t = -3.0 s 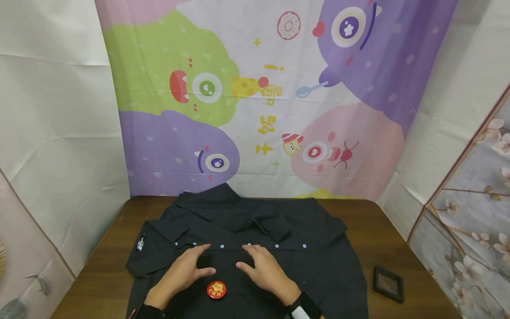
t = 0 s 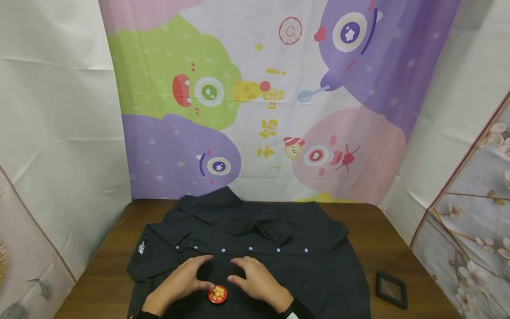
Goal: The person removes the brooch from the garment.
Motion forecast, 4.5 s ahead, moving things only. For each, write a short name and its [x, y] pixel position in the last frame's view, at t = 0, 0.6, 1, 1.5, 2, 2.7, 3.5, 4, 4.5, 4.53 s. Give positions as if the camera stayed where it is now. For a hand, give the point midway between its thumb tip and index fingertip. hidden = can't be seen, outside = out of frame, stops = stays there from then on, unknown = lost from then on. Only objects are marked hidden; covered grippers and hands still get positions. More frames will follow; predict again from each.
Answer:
left hand: [214, 267] [215, 270] [215, 272] [215, 274] [215, 276] [214, 277] [215, 280] [214, 283] stops
right hand: [229, 265] [226, 268] [226, 270] [225, 270] [223, 273] [221, 276] [220, 278] [217, 280] stops

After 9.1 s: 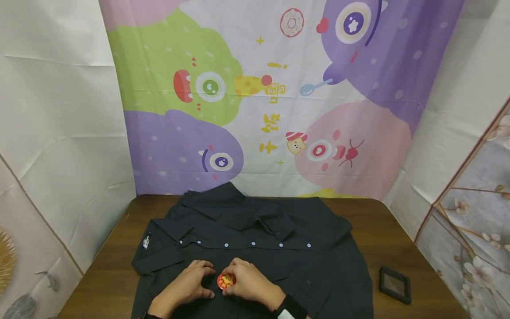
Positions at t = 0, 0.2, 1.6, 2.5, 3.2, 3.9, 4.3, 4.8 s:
round red and yellow brooch: [226, 282] [226, 281] [229, 274] [229, 270] [228, 267] [226, 265] stops
left hand: [214, 280] [214, 279] [218, 266] [221, 263] [223, 261] [222, 260] stops
right hand: [221, 280] [221, 280] [222, 272] [224, 268] [223, 264] stops

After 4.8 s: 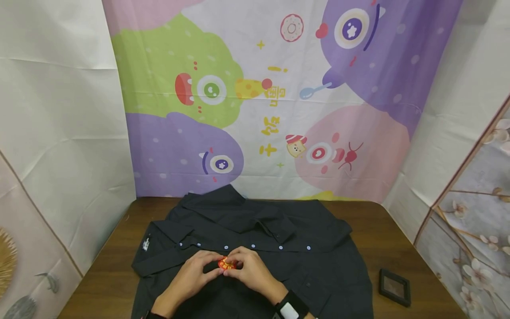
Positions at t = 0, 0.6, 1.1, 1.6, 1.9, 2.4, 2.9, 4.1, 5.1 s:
round red and yellow brooch: [227, 264] [227, 262] [227, 260] [227, 259] [227, 259] [227, 258] [227, 255] stops
left hand: [224, 259] [224, 257] [225, 257] [225, 255] [224, 254] [225, 253] [224, 250] [221, 245] [221, 245]
right hand: [223, 263] [223, 260] [224, 259] [224, 257] [223, 256] [224, 254] [226, 253] stops

